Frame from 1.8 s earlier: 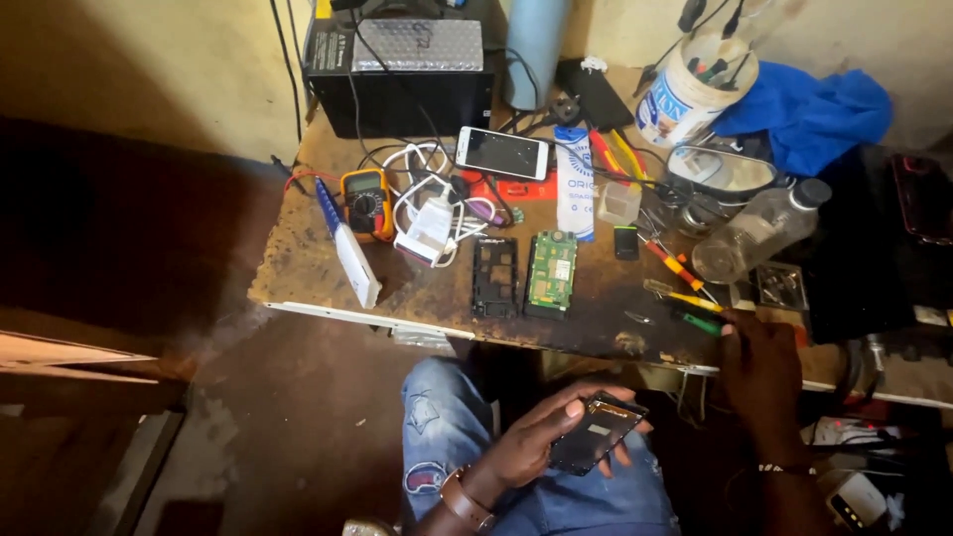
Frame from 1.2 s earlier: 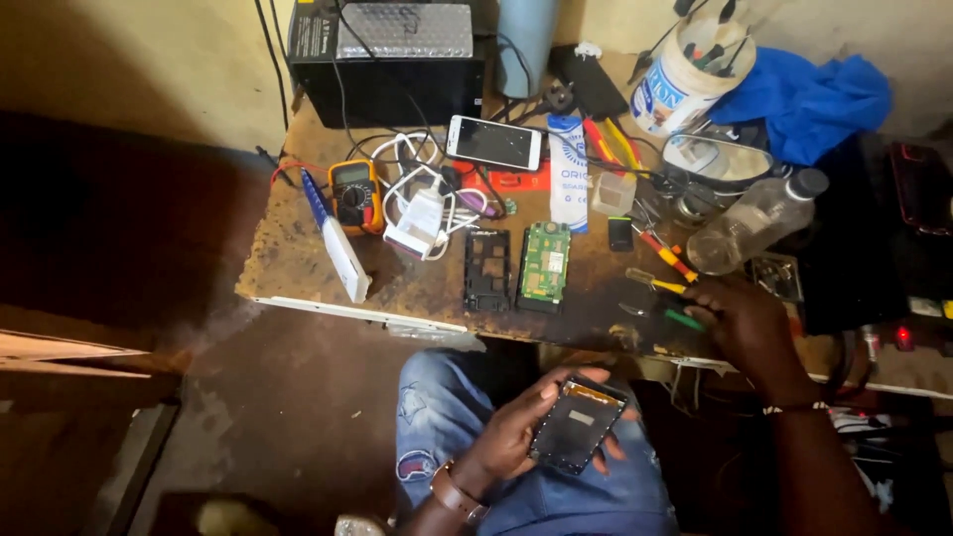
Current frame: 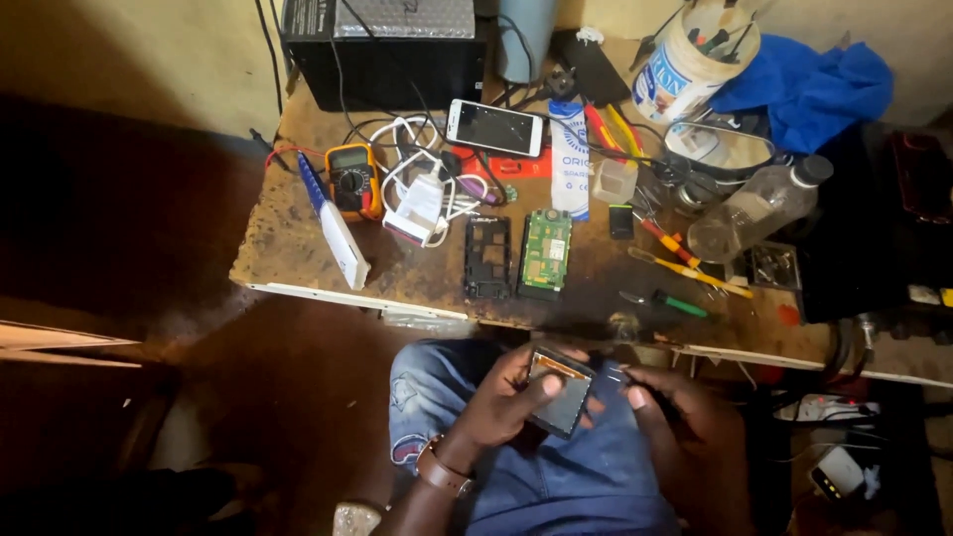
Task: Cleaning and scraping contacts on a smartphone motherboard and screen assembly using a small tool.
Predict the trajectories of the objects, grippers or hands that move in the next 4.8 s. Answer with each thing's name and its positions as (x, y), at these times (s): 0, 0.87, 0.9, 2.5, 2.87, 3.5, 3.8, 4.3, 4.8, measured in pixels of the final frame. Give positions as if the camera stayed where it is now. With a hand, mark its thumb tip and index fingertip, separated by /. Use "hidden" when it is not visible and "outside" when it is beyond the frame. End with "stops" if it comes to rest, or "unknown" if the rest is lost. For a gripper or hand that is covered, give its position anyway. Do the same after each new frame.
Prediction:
smartphone screen assembly: (558, 392) (565, 390) (564, 390) (567, 365) (553, 375) (558, 384) (557, 384) (565, 391) (564, 388)
small metal tweezers: (631, 381) (626, 406) (626, 406) hidden hidden (631, 379) stops
left hand: (560, 381)/(581, 364) (569, 397)/(592, 384) (570, 397)/(593, 384) (577, 361)/(580, 365) (565, 357)/(575, 347) (575, 367)/(588, 370) (573, 365)/(589, 367) (577, 375)/(589, 367) (576, 374)/(589, 369)
right hand: (637, 397)/(630, 377) (625, 414)/(616, 399) (625, 415)/(616, 399) (483, 383)/(450, 356) (593, 377)/(583, 358) (627, 388)/(620, 373) stops

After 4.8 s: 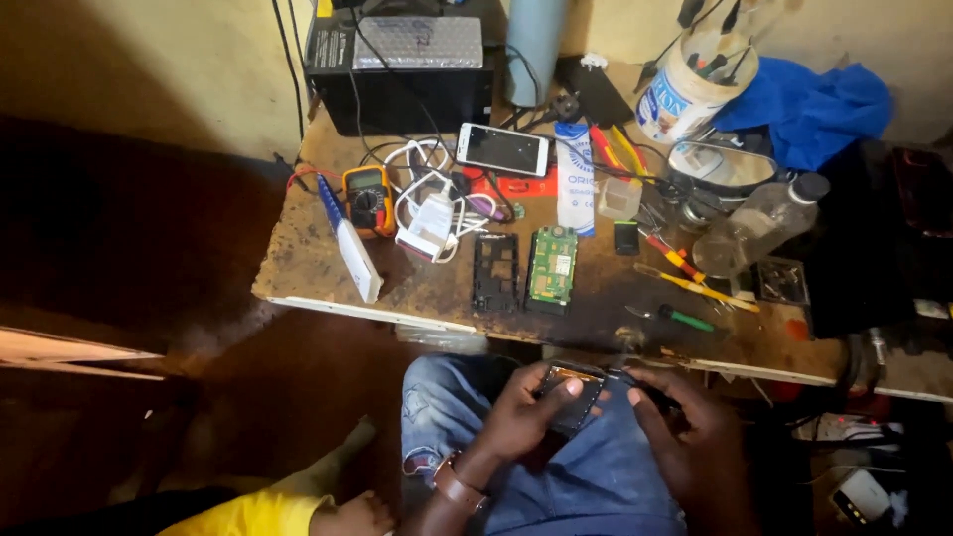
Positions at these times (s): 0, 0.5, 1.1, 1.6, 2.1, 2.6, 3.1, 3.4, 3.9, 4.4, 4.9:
small metal tweezers: (637, 387) (659, 349) (683, 329) (707, 352) (693, 358) (701, 362) hidden hidden hidden hidden (622, 381)
left hand: (581, 383)/(595, 379) (583, 390)/(600, 394) (587, 390)/(603, 396) (589, 386)/(601, 386) (579, 378)/(591, 371) (587, 388)/(604, 377) (592, 392)/(607, 391) (590, 389)/(606, 395) (589, 388)/(607, 395) (588, 389)/(603, 393) (574, 376)/(591, 364)
right hand: (636, 397)/(627, 379) (665, 364)/(663, 342) (684, 350)/(683, 335) (717, 364)/(713, 339) (699, 374)/(697, 348) (716, 376)/(716, 350) (752, 386)/(741, 362) (751, 382)/(745, 358) (768, 388)/(755, 360) (752, 388)/(739, 354) (628, 398)/(627, 376)

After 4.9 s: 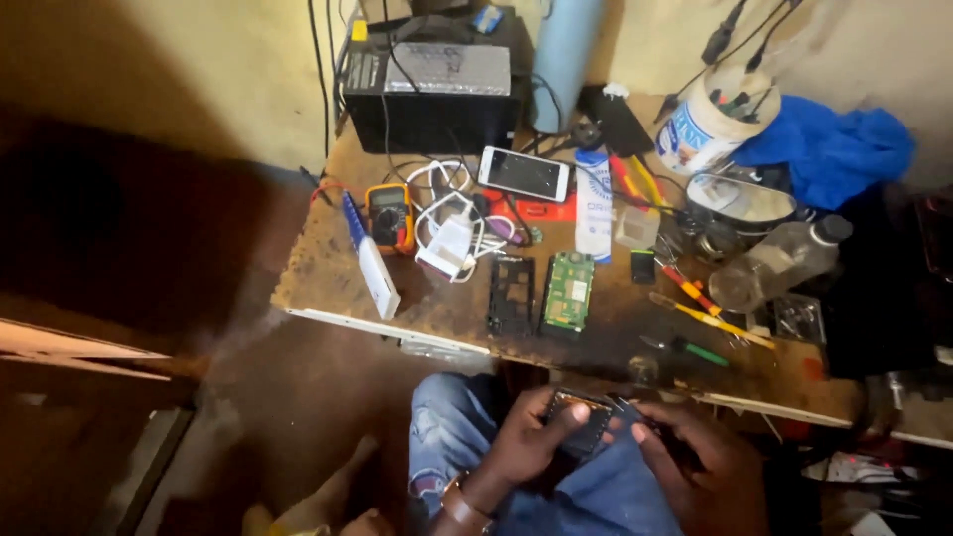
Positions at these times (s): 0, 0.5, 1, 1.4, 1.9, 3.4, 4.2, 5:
small metal tweezers: (634, 415) (635, 419) (632, 419) (627, 423) (626, 424) (614, 419) stops
left hand: (587, 408)/(603, 396) (585, 409)/(599, 412) (591, 417)/(610, 419) (596, 422)/(613, 426) (592, 423)/(613, 416) (596, 425)/(610, 416) (601, 427)/(613, 429) (600, 426)/(618, 410)
right hand: (640, 433)/(639, 411) (637, 433)/(630, 413) (634, 432)/(626, 417) (632, 431)/(622, 410) (629, 432)/(619, 411) (613, 427)/(606, 406) (616, 432)/(610, 407) (615, 436)/(607, 412)

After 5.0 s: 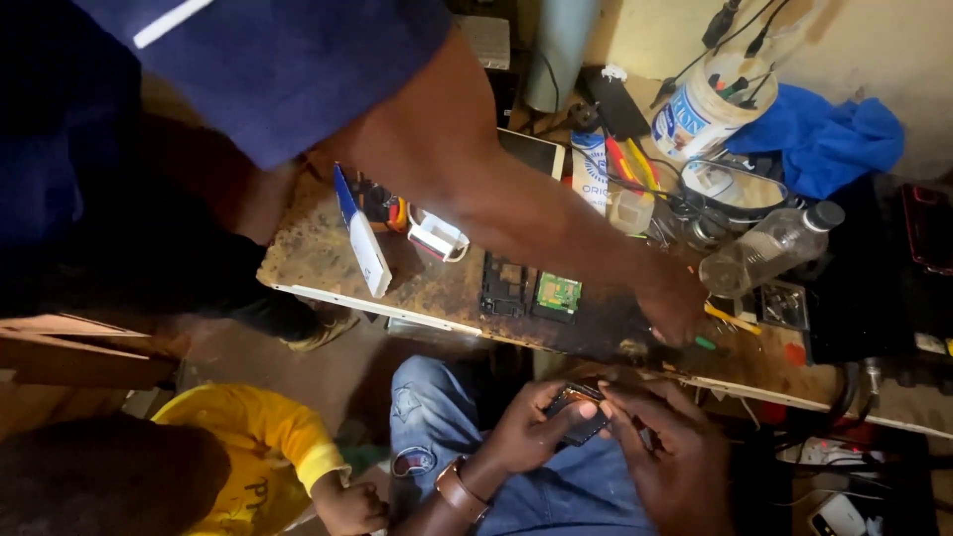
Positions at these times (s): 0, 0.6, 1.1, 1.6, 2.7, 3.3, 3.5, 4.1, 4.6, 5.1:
smartphone screen assembly: (578, 412) (573, 409) (576, 410) (587, 418) (588, 418) (584, 408) (581, 407) (593, 416) (754, 485) (748, 482)
small metal tweezers: (608, 393) (603, 391) (613, 389) (630, 400) (630, 402) (624, 395) (620, 394) (636, 417) (810, 466) (749, 439)
left hand: (595, 401)/(612, 387) (588, 397)/(598, 402) (585, 394)/(604, 391) (599, 409)/(615, 408) (601, 409)/(615, 407) (594, 402)/(611, 405) (593, 397)/(608, 399) (604, 413)/(617, 404) (774, 486)/(767, 458) (764, 496)/(764, 463)
right hand: (608, 412)/(602, 389) (608, 404)/(600, 383) (621, 401)/(611, 378) (632, 417)/(625, 394) (631, 419)/(625, 394) (624, 412)/(620, 389) (623, 408)/(617, 386) (638, 437)/(628, 423) (818, 481)/(808, 450) (694, 456)/(730, 416)

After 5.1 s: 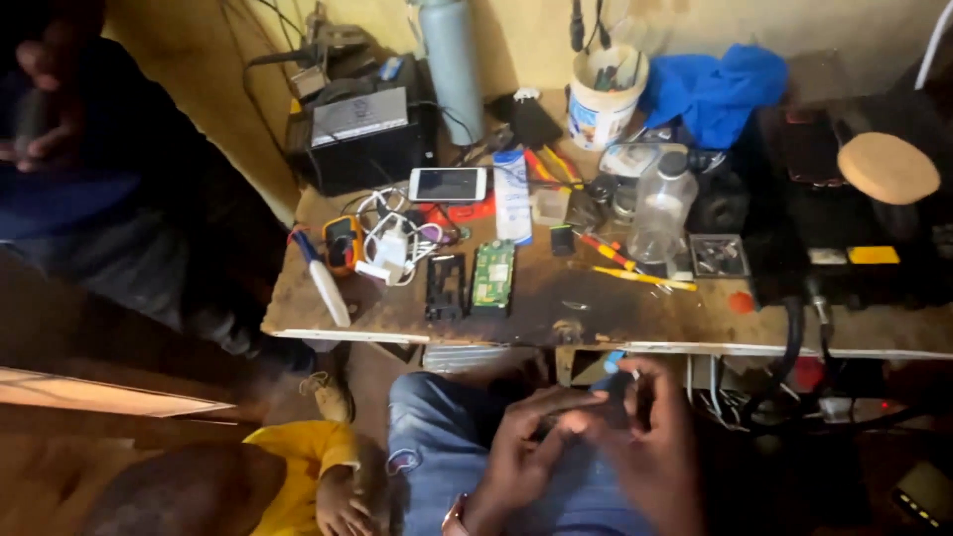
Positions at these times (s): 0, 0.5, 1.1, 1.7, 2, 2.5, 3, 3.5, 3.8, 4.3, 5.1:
smartphone screen assembly: (573, 417) (492, 418) (481, 440) (480, 414) (473, 401) (469, 404) (465, 409) (469, 411) (469, 414) (466, 413) (472, 407)
small metal tweezers: (633, 390) (643, 374) (563, 450) (547, 457) (534, 466) (523, 470) (509, 474) (507, 482) (504, 485) (508, 480) (507, 470)
left hand: (573, 423)/(602, 401) (499, 423)/(516, 400) (458, 428)/(452, 352) (434, 380)/(469, 321) (409, 379)/(465, 322) (400, 382)/(459, 324) (407, 383)/(458, 328) (412, 386)/(462, 333) (412, 388)/(461, 334) (408, 391)/(455, 336) (415, 389)/(456, 342)
right hand: (579, 413)/(619, 373) (607, 381)/(624, 349) (570, 462)/(565, 444) (545, 471)/(542, 451) (540, 486)/(537, 467) (532, 483)/(525, 466) (519, 490)/(511, 471) (521, 497)/(516, 476) (518, 502)/(510, 480) (518, 501)/(513, 475) (513, 488)/(506, 469)

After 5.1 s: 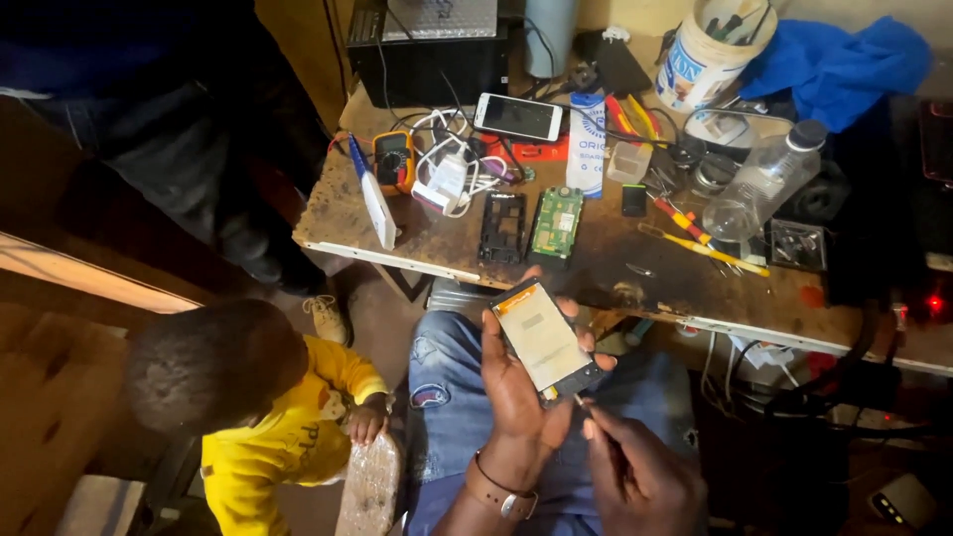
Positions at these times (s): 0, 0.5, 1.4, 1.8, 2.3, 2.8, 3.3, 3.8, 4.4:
small metal tweezers: (585, 409) (591, 407) (609, 417) (608, 418) (590, 423) (582, 421) stops
right hand: (591, 428)/(585, 409) (595, 428)/(589, 408) (627, 420)/(617, 407) (626, 429)/(624, 417) (609, 425)/(604, 420) (605, 430)/(600, 422) (606, 437)/(595, 426) (595, 434)/(587, 427) (594, 431)/(586, 427)

